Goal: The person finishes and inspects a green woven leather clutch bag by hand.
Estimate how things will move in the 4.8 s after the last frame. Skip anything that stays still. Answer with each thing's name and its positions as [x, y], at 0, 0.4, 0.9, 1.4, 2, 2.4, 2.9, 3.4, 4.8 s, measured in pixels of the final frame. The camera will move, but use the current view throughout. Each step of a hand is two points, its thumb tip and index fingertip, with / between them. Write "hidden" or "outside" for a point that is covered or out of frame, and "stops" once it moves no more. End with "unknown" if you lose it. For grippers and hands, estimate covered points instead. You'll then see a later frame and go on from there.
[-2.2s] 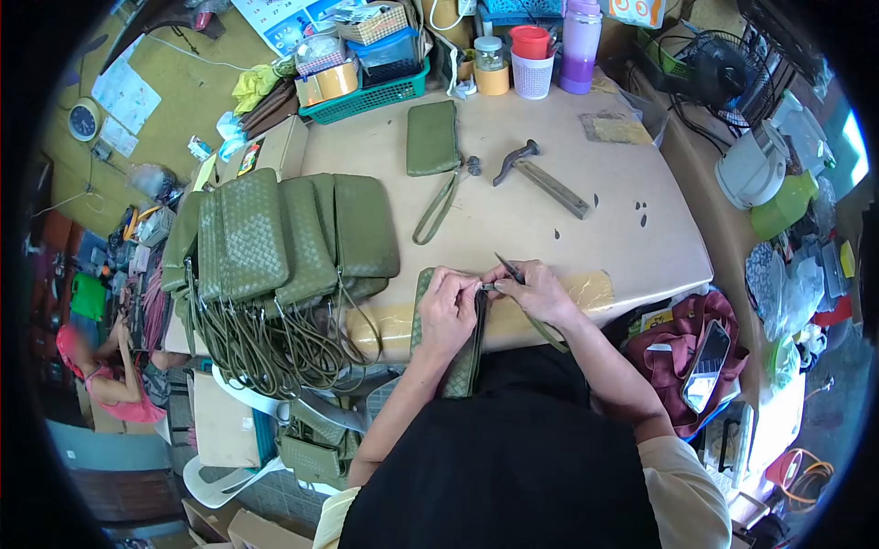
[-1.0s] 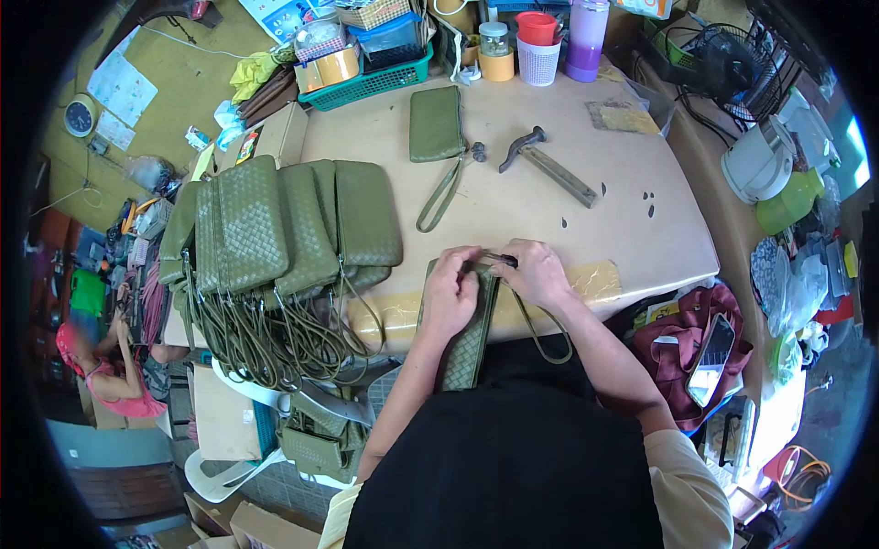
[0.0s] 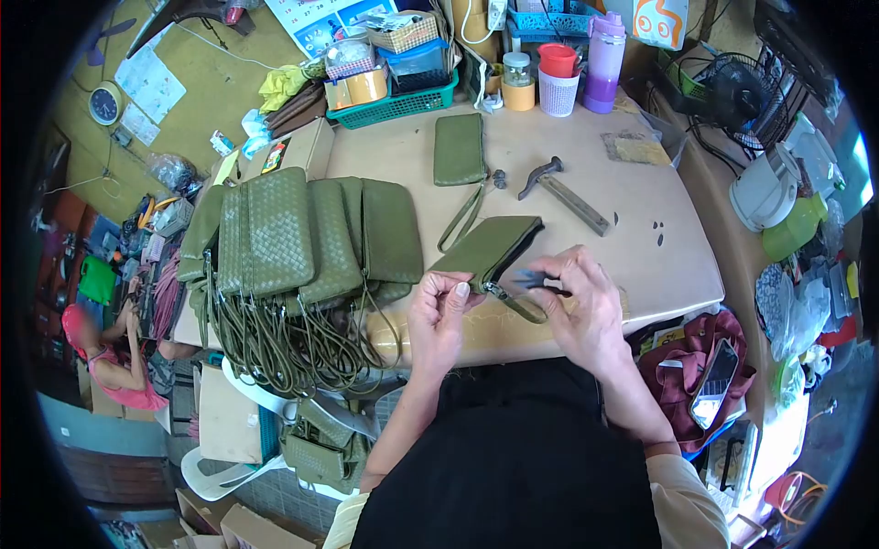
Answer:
green woven leather clutch bag: [488, 250] [492, 251] [491, 325] [480, 361] [479, 359] [476, 355] [476, 358] [436, 315] [503, 357]
black thread snips: [538, 281] [512, 286] [543, 299] [545, 285] [523, 300] [535, 300] [536, 295] [529, 333] [538, 283]
left hand: [466, 285]/[466, 287] [484, 293]/[484, 294] [476, 296]/[472, 286] [511, 305]/[509, 278] [504, 296]/[504, 297] [513, 296]/[516, 291] [510, 293]/[509, 293] [483, 315]/[502, 273] [483, 323]/[485, 303]
right hand: [537, 296]/[538, 267] [523, 298]/[522, 273] [503, 307]/[506, 297] [536, 294]/[529, 284] [521, 303]/[523, 296] [524, 308]/[531, 301] [537, 302]/[541, 291] [502, 342]/[515, 325] [515, 283]/[511, 293]

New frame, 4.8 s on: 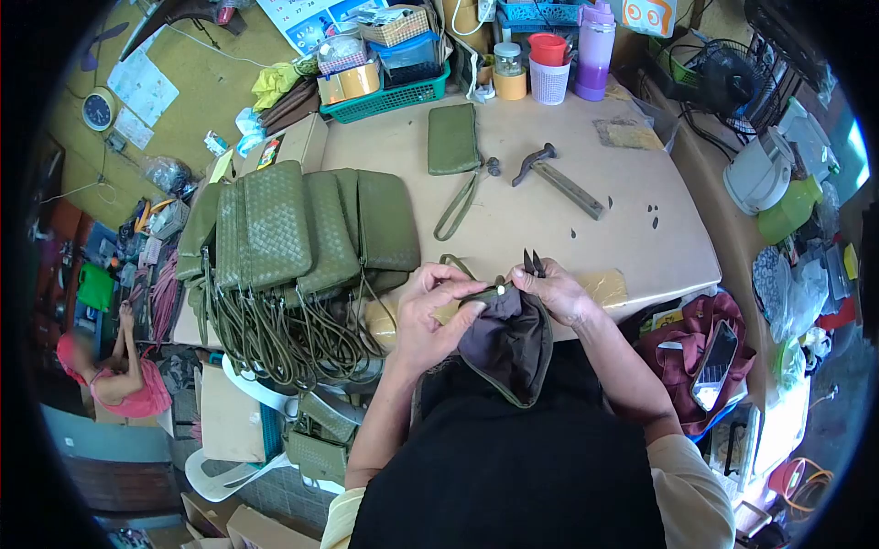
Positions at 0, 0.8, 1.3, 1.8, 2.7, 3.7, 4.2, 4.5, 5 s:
black thread snips: [534, 266] [524, 269] [512, 289] [531, 296] [525, 265] [513, 285] [533, 275] [524, 277] [525, 277]
left hand: [481, 306]/[483, 285] [484, 280]/[480, 289] [489, 281]/[483, 288] [491, 281]/[486, 288] [482, 296]/[488, 279] [476, 267]/[474, 274] [402, 269]/[411, 266] [490, 291]/[488, 273] [476, 277]/[475, 282]
right hand: [512, 266]/[509, 278] [505, 283]/[502, 280] [513, 300]/[517, 281] [513, 302]/[526, 287] [504, 270]/[515, 271] [509, 293]/[520, 279] [513, 281]/[517, 265] [509, 289]/[508, 278] [507, 291]/[508, 279]

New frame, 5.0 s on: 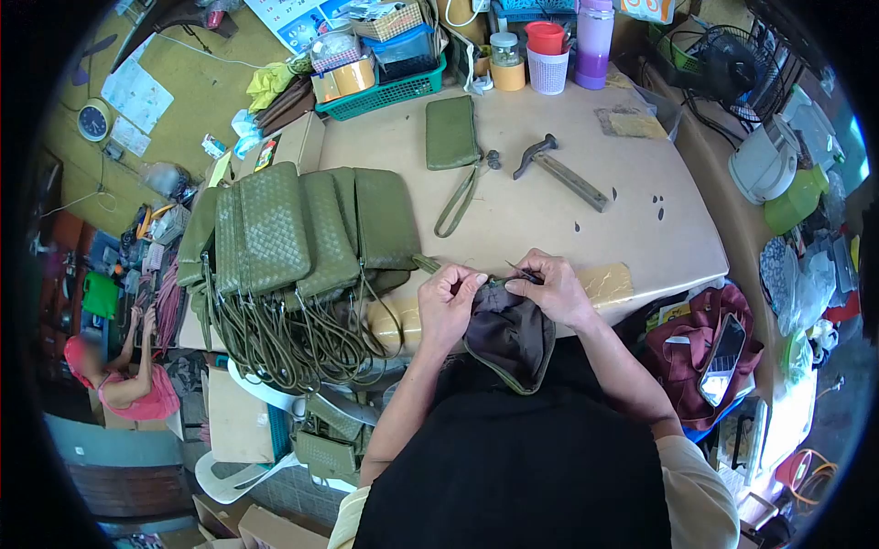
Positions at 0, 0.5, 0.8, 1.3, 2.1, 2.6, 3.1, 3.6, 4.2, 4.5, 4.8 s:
black thread snips: [527, 273] [532, 274] [527, 268] [510, 284] [528, 268] [530, 273] [533, 278] [529, 275] [526, 269] [506, 297] [524, 273]
left hand: [478, 275]/[476, 280] [486, 291]/[481, 269] [486, 287]/[485, 278] [480, 280]/[479, 274] [478, 301]/[480, 269] [494, 288]/[493, 285] [475, 296]/[462, 279] [470, 289]/[480, 298] [475, 286]/[480, 275] [479, 287]/[475, 266] [482, 294]/[480, 275]

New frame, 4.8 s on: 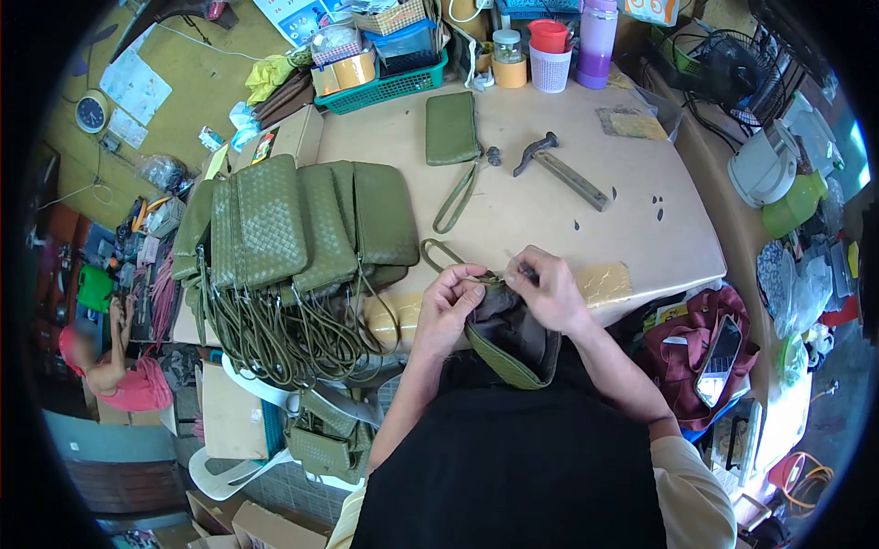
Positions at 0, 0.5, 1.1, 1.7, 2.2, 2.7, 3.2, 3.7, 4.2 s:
green woven leather clutch bag: [512, 338] [520, 312] [511, 317] [495, 294] [488, 294] [462, 286] [454, 258] [494, 250] [480, 266]
black thread snips: [526, 270] [536, 279] [566, 258] [578, 274] [599, 262] [559, 217] [534, 197] stops
left hand: [482, 291]/[479, 271] [481, 292]/[481, 271] [489, 294]/[459, 265] [433, 276]/[433, 274] [397, 300]/[398, 295] [385, 294]/[389, 292] [425, 300]/[407, 282] [476, 309]/[457, 305] [362, 317]/[367, 282]
right hand: [513, 277]/[517, 273] [513, 293]/[519, 266] [539, 249]/[535, 261] [538, 269]/[541, 250] [553, 279]/[556, 257] [539, 224]/[546, 214] [471, 344]/[466, 313] [453, 300]/[469, 283] [529, 225]/[524, 235]

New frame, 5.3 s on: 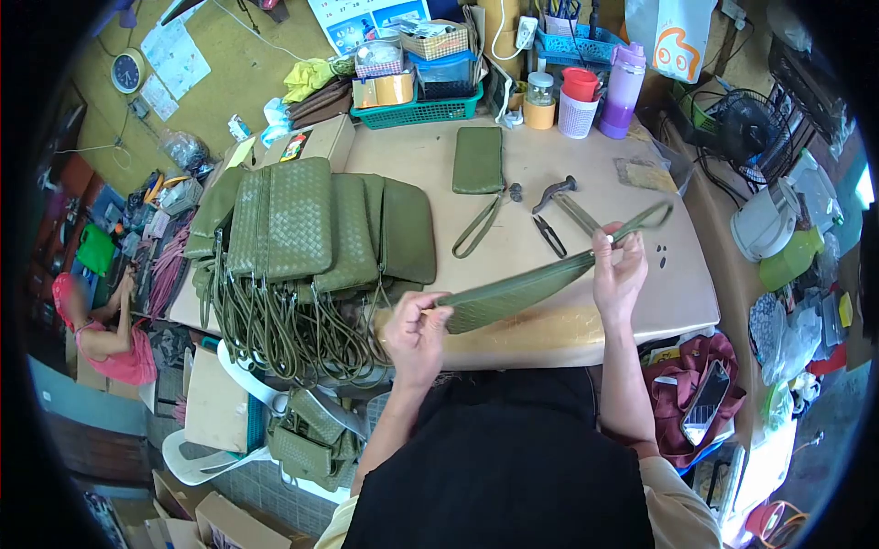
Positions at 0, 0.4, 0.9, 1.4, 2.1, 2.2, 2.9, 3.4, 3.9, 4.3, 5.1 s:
green woven leather clutch bag: [515, 294] [529, 311] [518, 301] [514, 295] [524, 318] [529, 325] [509, 345] [552, 274] [509, 292] [502, 292] [479, 304]
left hand: [447, 306]/[443, 298] [463, 311]/[458, 297] [454, 344]/[465, 325] [496, 319]/[493, 281] [475, 310]/[465, 307] [477, 314]/[466, 311] [506, 327]/[500, 323] [495, 329]/[481, 289] [490, 362]/[492, 357] [487, 337]/[483, 351] [482, 325]/[468, 324]
right hand: [595, 236]/[602, 241] [612, 250]/[608, 259] [583, 379]/[581, 390] [524, 318]/[532, 286] [588, 286]/[589, 287] [594, 288]/[593, 289] [511, 326]/[515, 317] [577, 249]/[568, 245] [524, 311]/[551, 268] [517, 350]/[510, 341] [495, 378]/[495, 371]

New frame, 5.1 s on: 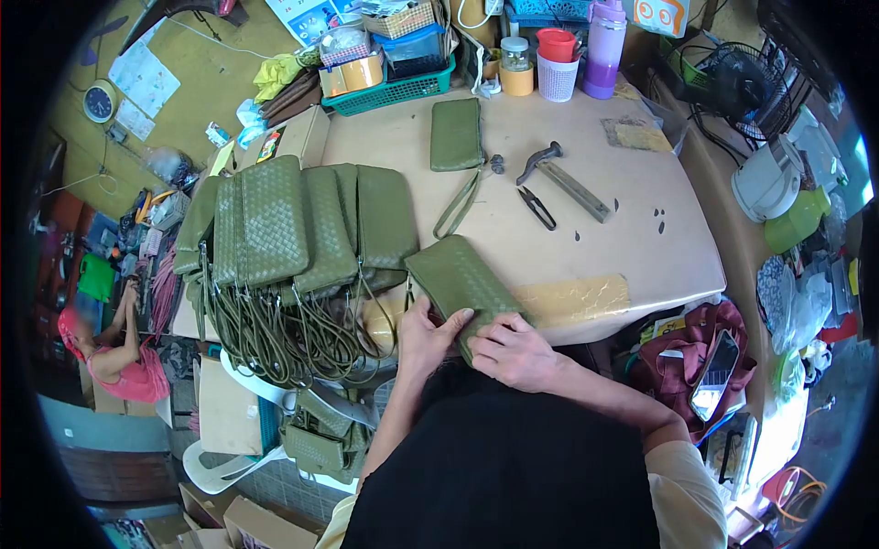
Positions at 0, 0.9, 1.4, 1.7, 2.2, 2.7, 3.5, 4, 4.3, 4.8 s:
green woven leather clutch bag: [463, 288] [469, 316] [482, 327] [470, 326] [458, 325] [457, 324] [465, 331] [469, 331] [485, 328] [468, 291]
left hand: [468, 309]/[455, 309] [446, 310]/[434, 298] [487, 339]/[487, 319] [481, 333]/[477, 315] [478, 327]/[471, 310] [471, 316]/[458, 300] [472, 321]/[460, 302] [486, 327]/[474, 303] [445, 354]/[481, 310] [423, 298]/[455, 279]
right hand: [486, 366]/[484, 358] [493, 310]/[489, 291] [503, 308]/[501, 309] [494, 325]/[505, 325] [495, 325]/[502, 312] [492, 324]/[499, 312] [490, 322]/[496, 319] [489, 310]/[498, 300] [511, 292]/[512, 298] [487, 363]/[476, 362]

